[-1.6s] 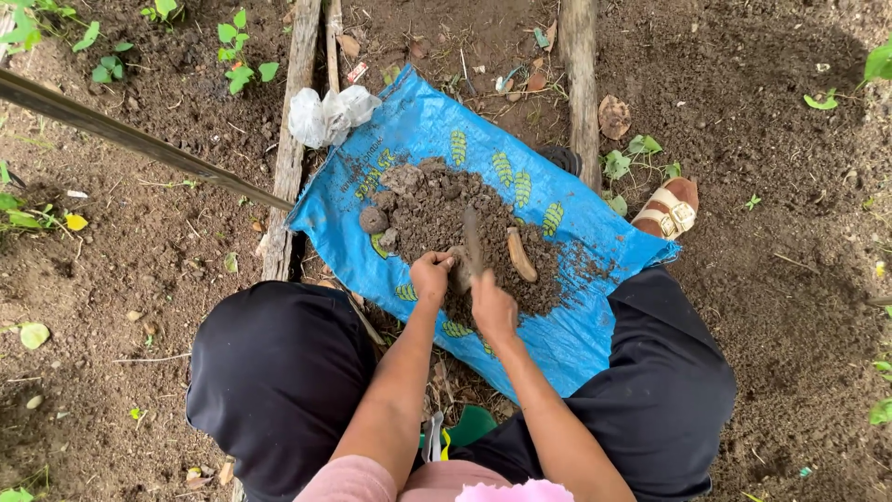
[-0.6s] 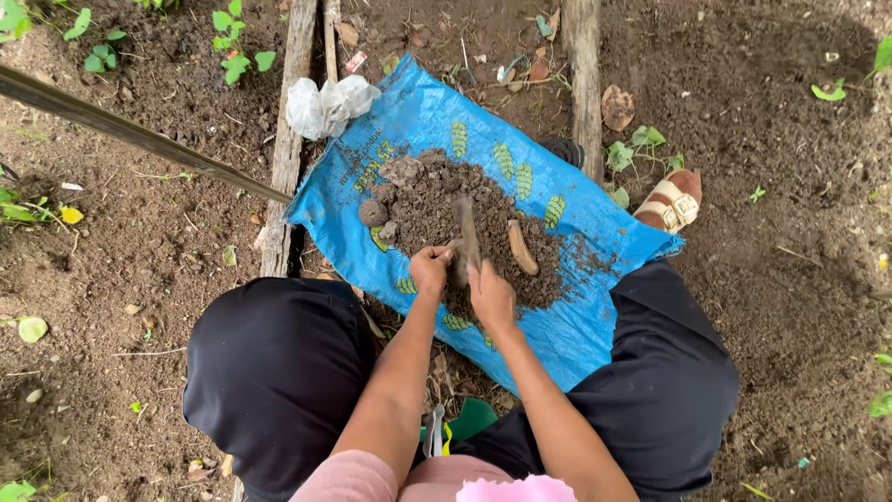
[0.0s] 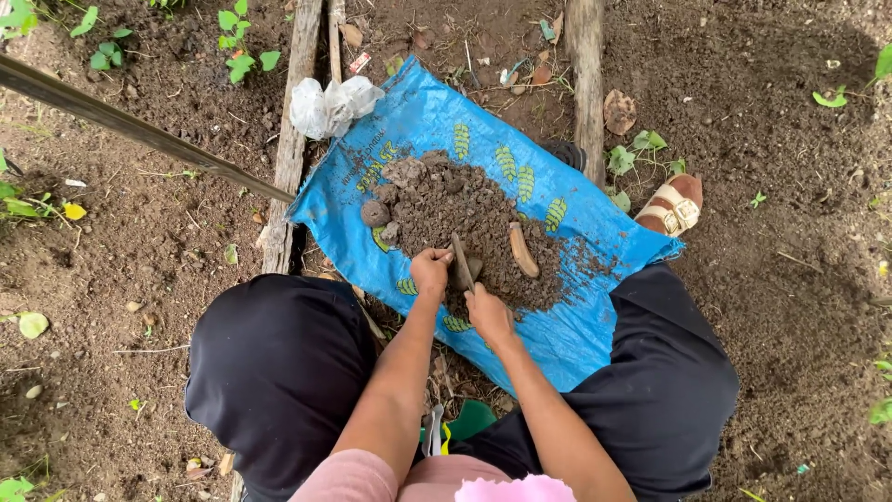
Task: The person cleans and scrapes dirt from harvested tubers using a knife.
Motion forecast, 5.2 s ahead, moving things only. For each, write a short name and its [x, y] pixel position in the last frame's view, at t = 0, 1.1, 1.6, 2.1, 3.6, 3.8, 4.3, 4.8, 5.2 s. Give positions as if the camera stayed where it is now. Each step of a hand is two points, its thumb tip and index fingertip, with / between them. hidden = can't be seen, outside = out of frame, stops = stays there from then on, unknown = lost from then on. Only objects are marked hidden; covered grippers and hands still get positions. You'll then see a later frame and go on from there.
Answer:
dirt-covered knife: [463, 265] [472, 265] [484, 266] [476, 263] [468, 263] [484, 238] [477, 244] [468, 264] [468, 263]
right hand: [466, 291]/[477, 286] [473, 289]/[473, 297] [488, 293]/[496, 294] [478, 289]/[487, 296] [471, 291]/[482, 296] [483, 270]/[493, 274] [477, 278]/[487, 282] [472, 290]/[483, 293] [473, 290]/[484, 292]

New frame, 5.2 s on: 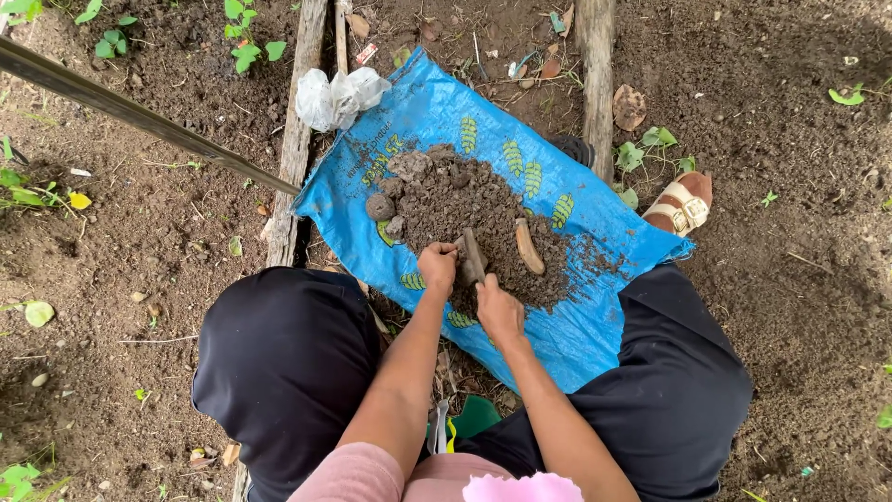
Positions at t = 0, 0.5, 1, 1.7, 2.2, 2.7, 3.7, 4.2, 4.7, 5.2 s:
dirt-covered knife: [474, 258] [473, 262] [472, 266] [473, 265] [488, 255] [494, 239] [480, 260] [486, 247] [489, 233] [479, 262]
small brown dirt clod: hidden hidden hidden hidden hidden [457, 177] [466, 245] stops
left hand: [454, 252]/[454, 249] [458, 260]/[453, 250] [459, 256]/[452, 252] [459, 258]/[453, 253] [454, 250]/[454, 240] [457, 190]/[465, 173] [466, 249]/[464, 243] stops
right hand: [478, 285]/[489, 288] [479, 291]/[489, 291] [478, 293]/[488, 295] [480, 298]/[489, 299] [489, 279]/[498, 280] [492, 263]/[498, 265] [486, 288]/[495, 292] [490, 281]/[500, 284] [492, 269]/[499, 277] [485, 287]/[495, 292]

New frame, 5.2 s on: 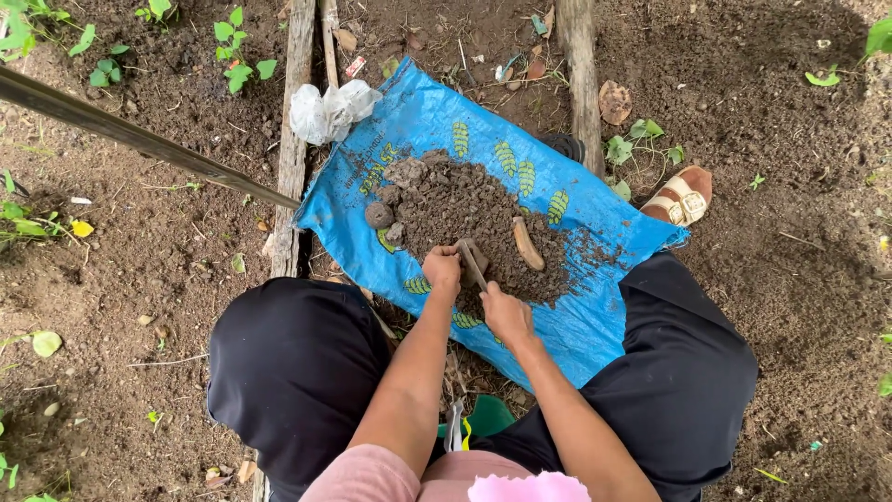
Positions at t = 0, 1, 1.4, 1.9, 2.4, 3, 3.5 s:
dirt-covered knife: [474, 268] [472, 252] [481, 252] [478, 257] [482, 248] [484, 249] [484, 257]
left hand: [456, 254]/[456, 251] [454, 260]/[453, 251] [462, 256]/[463, 245] [468, 259]/[462, 244] [463, 258]/[469, 245] [442, 201]/[446, 187] [456, 235]/[447, 221]
right hand: [482, 292]/[493, 296] [485, 287]/[495, 292] [488, 284]/[497, 288] [485, 284]/[495, 288] [487, 273]/[498, 278] [490, 274]/[498, 279] [488, 282]/[497, 287]

